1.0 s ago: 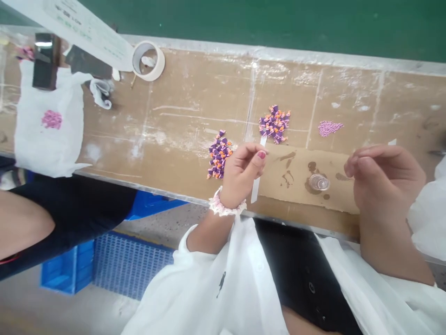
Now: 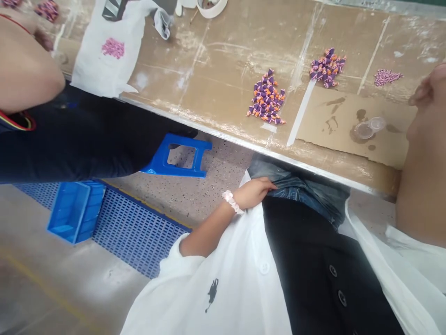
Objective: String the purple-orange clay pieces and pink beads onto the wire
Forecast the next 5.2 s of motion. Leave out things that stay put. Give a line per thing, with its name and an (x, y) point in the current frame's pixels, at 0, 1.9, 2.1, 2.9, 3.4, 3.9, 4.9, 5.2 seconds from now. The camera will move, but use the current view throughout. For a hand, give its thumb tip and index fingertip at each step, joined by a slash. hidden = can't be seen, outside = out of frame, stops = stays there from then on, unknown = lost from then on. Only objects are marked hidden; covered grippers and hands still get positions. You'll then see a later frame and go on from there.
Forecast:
thin metal wire: hidden hidden hidden (401, 92) (404, 92) (403, 93) (369, 125) (371, 122)
left hand: (267, 187)/(278, 189) (274, 163)/(268, 173) (331, 119)/(312, 138) (421, 66)/(389, 98) (412, 80)/(394, 97) (403, 89)/(394, 104) (266, 94)/(269, 96) (271, 114)/(270, 118)

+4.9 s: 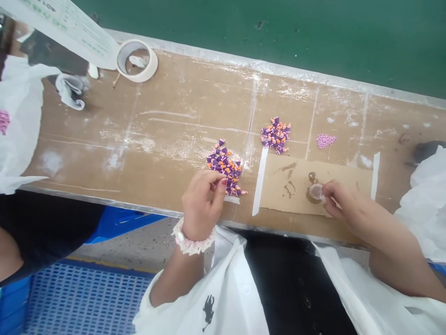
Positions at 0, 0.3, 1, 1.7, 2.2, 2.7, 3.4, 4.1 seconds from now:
purple-orange clay piece: (243, 193) (243, 193) (274, 198) (320, 206) (313, 204) (305, 195) (281, 176) hidden
thin metal wire: (323, 195) (324, 194) (325, 203) (328, 217) (324, 215) (342, 200) (357, 188) hidden
left hand: (221, 181)/(225, 181) (232, 193)/(232, 193) (244, 195)/(245, 201) (328, 206)/(313, 208) (327, 211)/(311, 209) (316, 197)/(301, 199) (285, 177)/(274, 180) (278, 156)/(280, 159)
right hand: (329, 200)/(325, 202) (332, 201)/(330, 203) (342, 195)/(355, 201) (330, 214)/(356, 244) (329, 217)/(345, 242) (357, 204)/(383, 206) (353, 215)/(354, 207) (418, 200)/(388, 212)

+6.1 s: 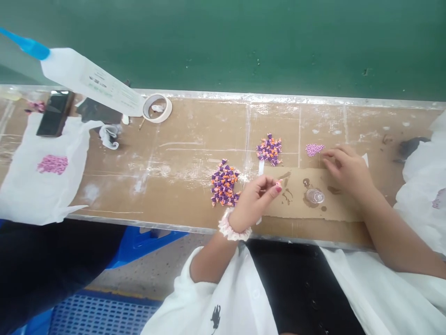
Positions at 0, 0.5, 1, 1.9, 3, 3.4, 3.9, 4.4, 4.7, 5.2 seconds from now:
purple-orange clay piece: (279, 184) (285, 181) (291, 184) (324, 194) (320, 195) (322, 200) (318, 199) (320, 200) (320, 200) (312, 194)
thin metal wire: (321, 155) (324, 155) (319, 153) (332, 200) (325, 201) (329, 204) (325, 205) hidden hidden hidden
left hand: (279, 184)/(275, 191) (290, 184)/(285, 192) (295, 184)/(292, 192) (334, 199)/(326, 203) (330, 198)/(318, 206) (328, 206)/(324, 209) (328, 203)/(319, 209) (325, 205)/(320, 211) (325, 205)/(319, 212) (319, 195)/(316, 201)
right hand: (326, 159)/(323, 157) (330, 157)/(326, 158) (324, 157)/(320, 158) (333, 204)/(342, 210) (326, 208)/(347, 192) (331, 208)/(342, 194) (326, 211)/(340, 192) (328, 211)/(334, 197) (328, 211)/(334, 199) (334, 202)/(341, 191)

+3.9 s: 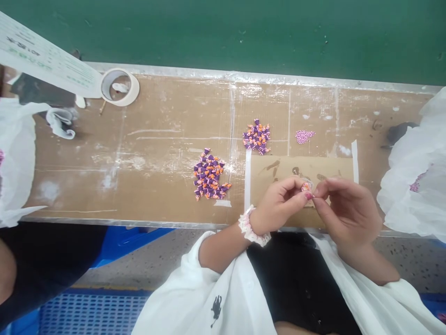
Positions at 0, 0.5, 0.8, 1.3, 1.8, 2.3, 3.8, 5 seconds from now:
purple-orange clay piece: (307, 189) (308, 190) (309, 190) (301, 184) (285, 175) (291, 180) (302, 192) hidden
thin metal wire: (313, 195) hidden hidden hidden (307, 180) hidden (306, 196) (317, 148)
left hand: (316, 194)/(307, 200) (313, 195)/(308, 202) (313, 195)/(307, 202) (308, 185)/(304, 191) (294, 176)/(287, 182) (296, 177)/(290, 183) (306, 189)/(299, 195) (268, 141)/(259, 128)
right hand: (314, 201)/(330, 181) (316, 201)/(323, 188) (316, 201)/(322, 189) (323, 191)/(330, 180) (314, 190)/(305, 186) (322, 187)/(321, 183) (312, 203)/(318, 209) (325, 150)/(321, 151)

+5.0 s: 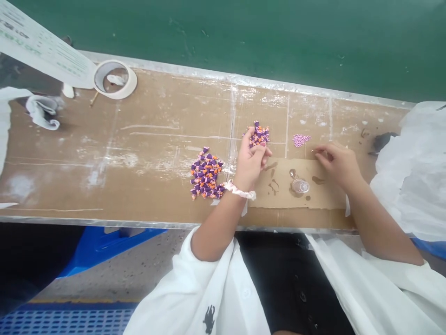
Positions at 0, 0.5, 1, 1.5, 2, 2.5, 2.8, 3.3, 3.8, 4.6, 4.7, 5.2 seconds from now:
purple-orange clay piece: (225, 186) (225, 186) (225, 186) (225, 186) (225, 186) (225, 186) hidden hidden hidden (267, 189) (273, 191) (283, 198)
thin metal wire: (311, 152) (312, 148) (310, 185) (311, 187) (307, 183) (298, 184) (299, 182) (301, 180) hidden hidden hidden (289, 200)
left hand: (268, 143)/(259, 130) (292, 168)/(291, 163) (311, 185)/(307, 190) (310, 187)/(308, 193) (304, 193)/(309, 196) (300, 195)/(300, 195) (242, 190)/(240, 191) (220, 191)/(224, 194) (213, 193)/(223, 195) (270, 185)/(264, 184) (278, 188)/(270, 187) (286, 192)/(278, 193)
right hand: (319, 154)/(315, 154) (314, 152)/(315, 157) (312, 186)/(308, 190) (313, 192)/(315, 186) (311, 192)/(306, 184) (306, 197)/(299, 187) (318, 188)/(312, 176) (311, 190)/(301, 184) (322, 186)/(323, 186) (302, 198)/(308, 202) (298, 201)/(304, 206) (294, 202)/(305, 215)

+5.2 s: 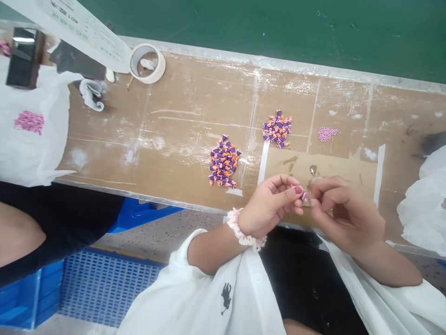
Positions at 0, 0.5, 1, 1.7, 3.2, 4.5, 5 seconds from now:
thin metal wire: (309, 198) (310, 202) (309, 203) (331, 140) (325, 141) (325, 188) (327, 193)
left hand: (308, 190)/(296, 190) (311, 193)/(297, 192) (314, 192)/(300, 191) (280, 144)/(286, 135) (307, 180)/(311, 178) (330, 186)/(317, 191) (327, 194)/(327, 192)
right hand: (314, 201)/(327, 218) (314, 203)/(327, 222) (314, 202)/(322, 223) (337, 145)/(332, 145) (327, 145)/(328, 150) (326, 192)/(326, 190) (332, 195)/(329, 199)

